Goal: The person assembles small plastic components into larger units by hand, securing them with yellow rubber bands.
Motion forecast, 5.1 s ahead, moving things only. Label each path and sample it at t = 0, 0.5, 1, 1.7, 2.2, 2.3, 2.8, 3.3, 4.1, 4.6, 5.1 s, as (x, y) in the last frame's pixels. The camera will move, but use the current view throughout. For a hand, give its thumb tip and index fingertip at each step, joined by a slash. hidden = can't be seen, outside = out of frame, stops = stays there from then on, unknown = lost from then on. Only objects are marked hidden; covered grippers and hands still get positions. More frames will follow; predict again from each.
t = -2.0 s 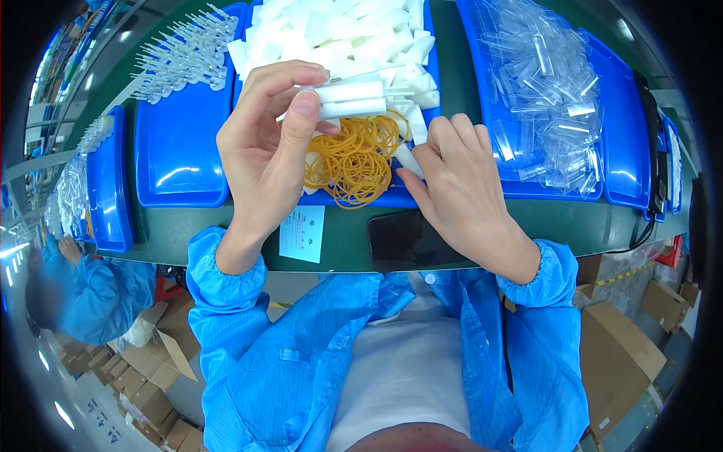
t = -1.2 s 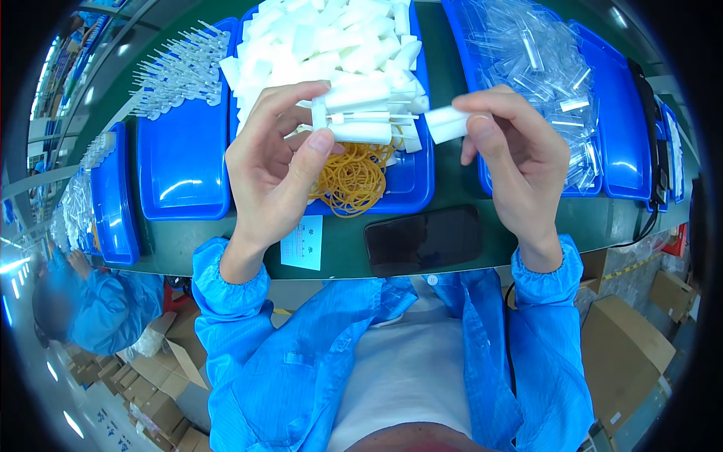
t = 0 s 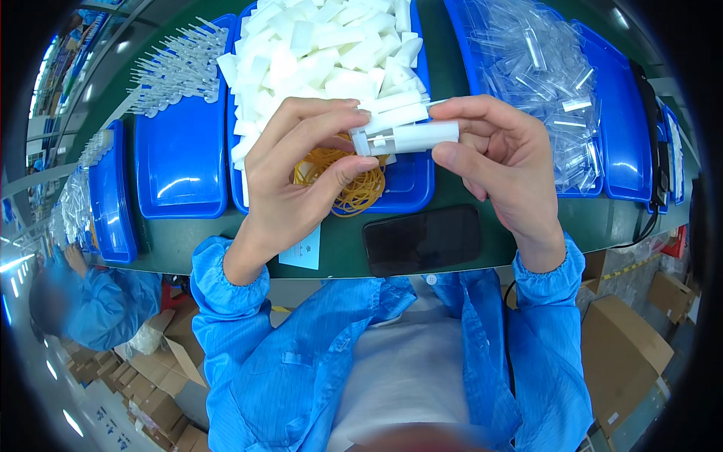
pronged plastic holder with white wedges: (393, 124) (391, 126) (338, 116) (335, 118) (339, 117) (338, 118) (344, 125) (344, 129) (347, 129) (349, 132) (359, 118)
white foam wedge: (426, 136) (404, 141) hidden hidden hidden hidden hidden hidden hidden hidden hidden
clear plastic cover: hidden hidden hidden (442, 106) (444, 106) (436, 109) (414, 129) (416, 131) (415, 128) (412, 137) (423, 118)
left hand: (366, 164)/(365, 118) (371, 163)/(373, 121) (321, 135)/(321, 95) (329, 139)/(331, 87) (332, 131)/(341, 100) (331, 130)/(344, 102) (358, 151)/(350, 104) (356, 151)/(351, 113) (359, 155)/(357, 119) (361, 160)/(361, 122) (316, 126)/(335, 77)
right hand: (443, 139)/(431, 112) (430, 143)/(416, 125) (520, 125)/(528, 122) (432, 156)/(430, 109) (456, 120)/(441, 87) (447, 120)/(435, 90) (432, 140)/(419, 115) (427, 141)/(419, 120) (426, 132)/(413, 114) (418, 143)/(408, 122) (429, 148)/(429, 104)

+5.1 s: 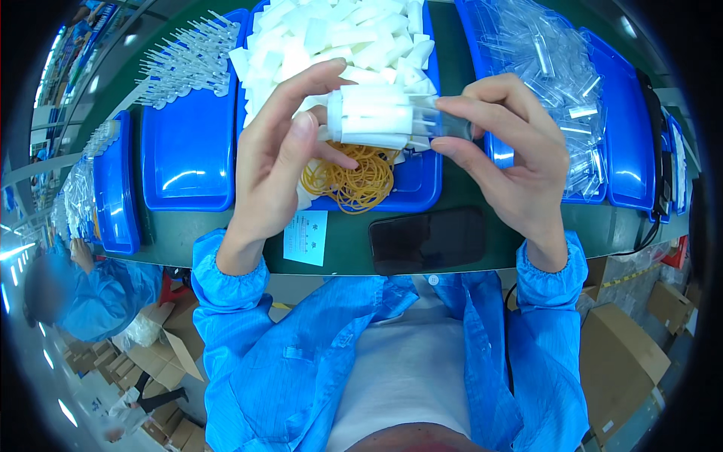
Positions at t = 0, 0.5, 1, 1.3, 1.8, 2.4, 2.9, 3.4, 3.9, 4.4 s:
pronged plastic holder with white wedges: (373, 116) (394, 134) (351, 111) (356, 114) (361, 125) (371, 128) (372, 138) (373, 138) (377, 130) (398, 139)
clear plastic cover: (435, 119) (402, 140) hidden hidden hidden hidden hidden hidden hidden hidden
clear plastic cover: hidden hidden hidden hidden (514, 116) (444, 126) (438, 144) (436, 140) (448, 135) (406, 145)
left hand: (330, 121)/(350, 75) (356, 140)/(382, 98) (324, 111)/(328, 89) (331, 115)/(335, 87) (357, 136)/(362, 96) (374, 151)/(373, 107) (375, 160)/(380, 127) (372, 165)/(381, 130) (327, 123)/(351, 84) (361, 142)/(382, 106)
right hand: (439, 149)/(441, 106) (418, 174)/(415, 131) (528, 151)/(542, 150) (522, 142)/(535, 147) (530, 131)/(538, 111) (457, 139)/(450, 114) (453, 154)/(442, 130) (445, 149)/(437, 124) (448, 163)/(449, 116) (425, 175)/(421, 130)

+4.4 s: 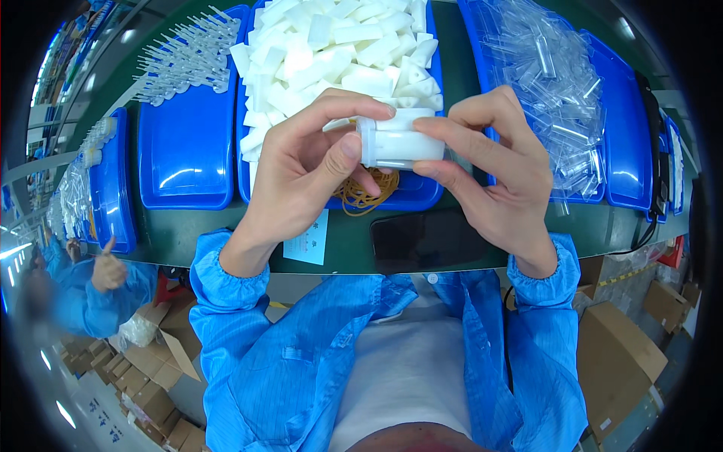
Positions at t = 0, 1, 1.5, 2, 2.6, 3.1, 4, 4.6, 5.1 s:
pronged plastic holder with white wedges: (399, 138) (362, 112) (369, 123) (362, 121) (362, 125) (359, 126) (372, 123) (360, 115) (365, 127)
clear plastic cover: hidden hidden (464, 121) (442, 118) (430, 132) (429, 126) (442, 127) hidden hidden
left hand: (362, 141)/(383, 105) (352, 122)/(356, 77) (360, 143)/(371, 96) (365, 141)/(365, 95) (376, 152)/(375, 105) (372, 147)/(372, 113) (324, 119)/(346, 76) (321, 119)/(349, 91) (359, 139)/(362, 93)
right hand: (426, 174)/(422, 129) (510, 135)/(510, 111) (466, 116)/(464, 86) (456, 133)/(443, 101) (445, 144)/(438, 111) (433, 148)/(432, 109) (440, 156)/(442, 115) (508, 102)/(517, 92) (497, 84)/(512, 83)

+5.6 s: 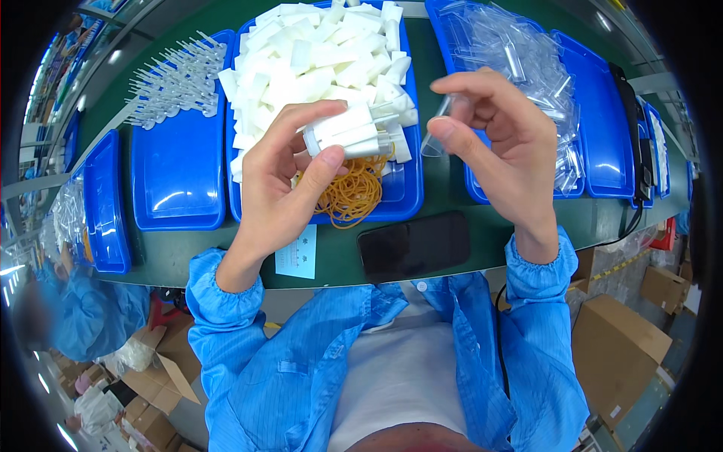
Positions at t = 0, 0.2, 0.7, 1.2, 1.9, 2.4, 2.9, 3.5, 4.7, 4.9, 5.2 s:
pronged plastic holder with white wedges: (345, 133) (341, 135) (344, 135) (345, 144) (347, 145) (347, 146) (351, 138) (370, 141) (341, 143) stops
clear plastic cover: (444, 124) (441, 126) (409, 132) (410, 139) (410, 139) (406, 142) (419, 135) hidden hidden hidden hidden
left hand: (341, 151)/(344, 107) (336, 149)/(348, 112) (356, 161)/(353, 117) (357, 166)/(358, 127) (359, 167)/(359, 130) (356, 168)/(362, 139) (307, 132)/(328, 92) (326, 141)/(355, 113) (349, 162)/(341, 115) (349, 159)/(342, 115) (353, 165)/(347, 119)
right hand: (435, 126)/(444, 91) (440, 127)/(446, 98) (421, 134)/(420, 115) (423, 143)/(416, 124) (418, 147)/(417, 126) (413, 147)/(410, 129) (421, 162)/(422, 124) (407, 173)/(408, 118) (442, 137)/(439, 119) (454, 129)/(444, 112) (449, 127)/(430, 111)

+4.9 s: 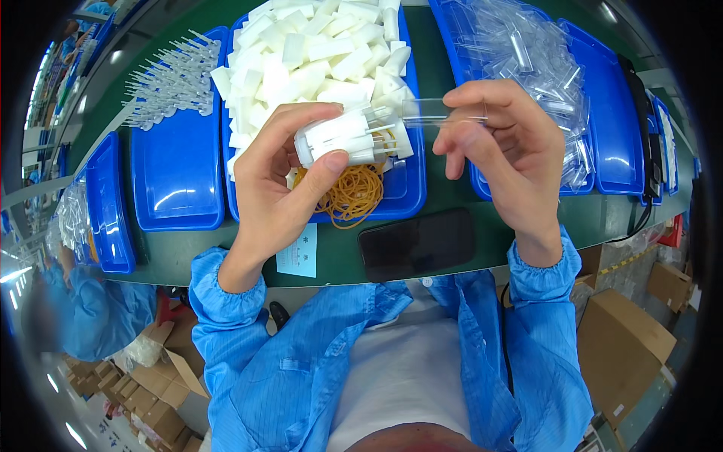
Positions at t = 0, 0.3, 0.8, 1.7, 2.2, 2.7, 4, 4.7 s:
pronged plastic holder with white wedges: (338, 139) (343, 142) (348, 143) (337, 139) (341, 140) (337, 145) (363, 150) (271, 101)
clear plastic cover: (443, 112) (435, 124) (424, 120) (424, 115) (413, 139) (402, 135) (375, 154) hidden
left hand: (346, 157)/(338, 111) (351, 163)/(343, 115) (358, 168)/(350, 116) (347, 155)/(343, 120) (357, 165)/(351, 124) (355, 164)/(347, 129) (315, 146)/(356, 113) (254, 102)/(260, 81)
right hand: (456, 125)/(445, 106) (450, 122)/(430, 105) (467, 107)/(416, 114) (453, 119)/(434, 89) (425, 146)/(412, 121) (413, 148)/(407, 123) (392, 184)/(389, 139) (390, 153)/(393, 148)

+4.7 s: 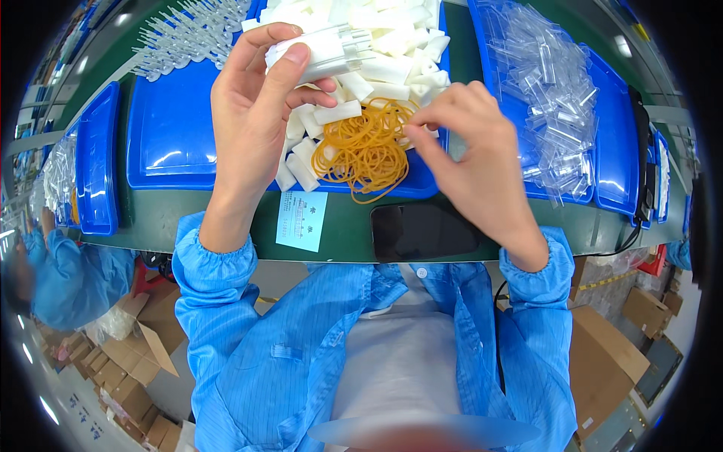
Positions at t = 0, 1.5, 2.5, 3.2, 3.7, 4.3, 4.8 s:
pronged plastic holder with white wedges: (314, 55) (396, 137) (414, 81) (409, 231) (421, 139) (401, 119) (398, 125)
yellow rubber band: hidden (393, 123) (439, 118) (413, 230) (415, 135) (405, 109) (406, 121)
left hand: (300, 51)/(304, 34) (383, 135)/(383, 97) (412, 122)/(354, 78) (383, 268)/(420, 143) (408, 131)/(428, 100) (372, 85)/(426, 100) (393, 106)/(425, 103)
right hand: (420, 132)/(425, 127) (380, 176)/(399, 65) (424, 265)/(462, 67) (439, 170)/(408, 148) (424, 166)/(437, 101) (403, 163)/(432, 78) (407, 172)/(424, 87)

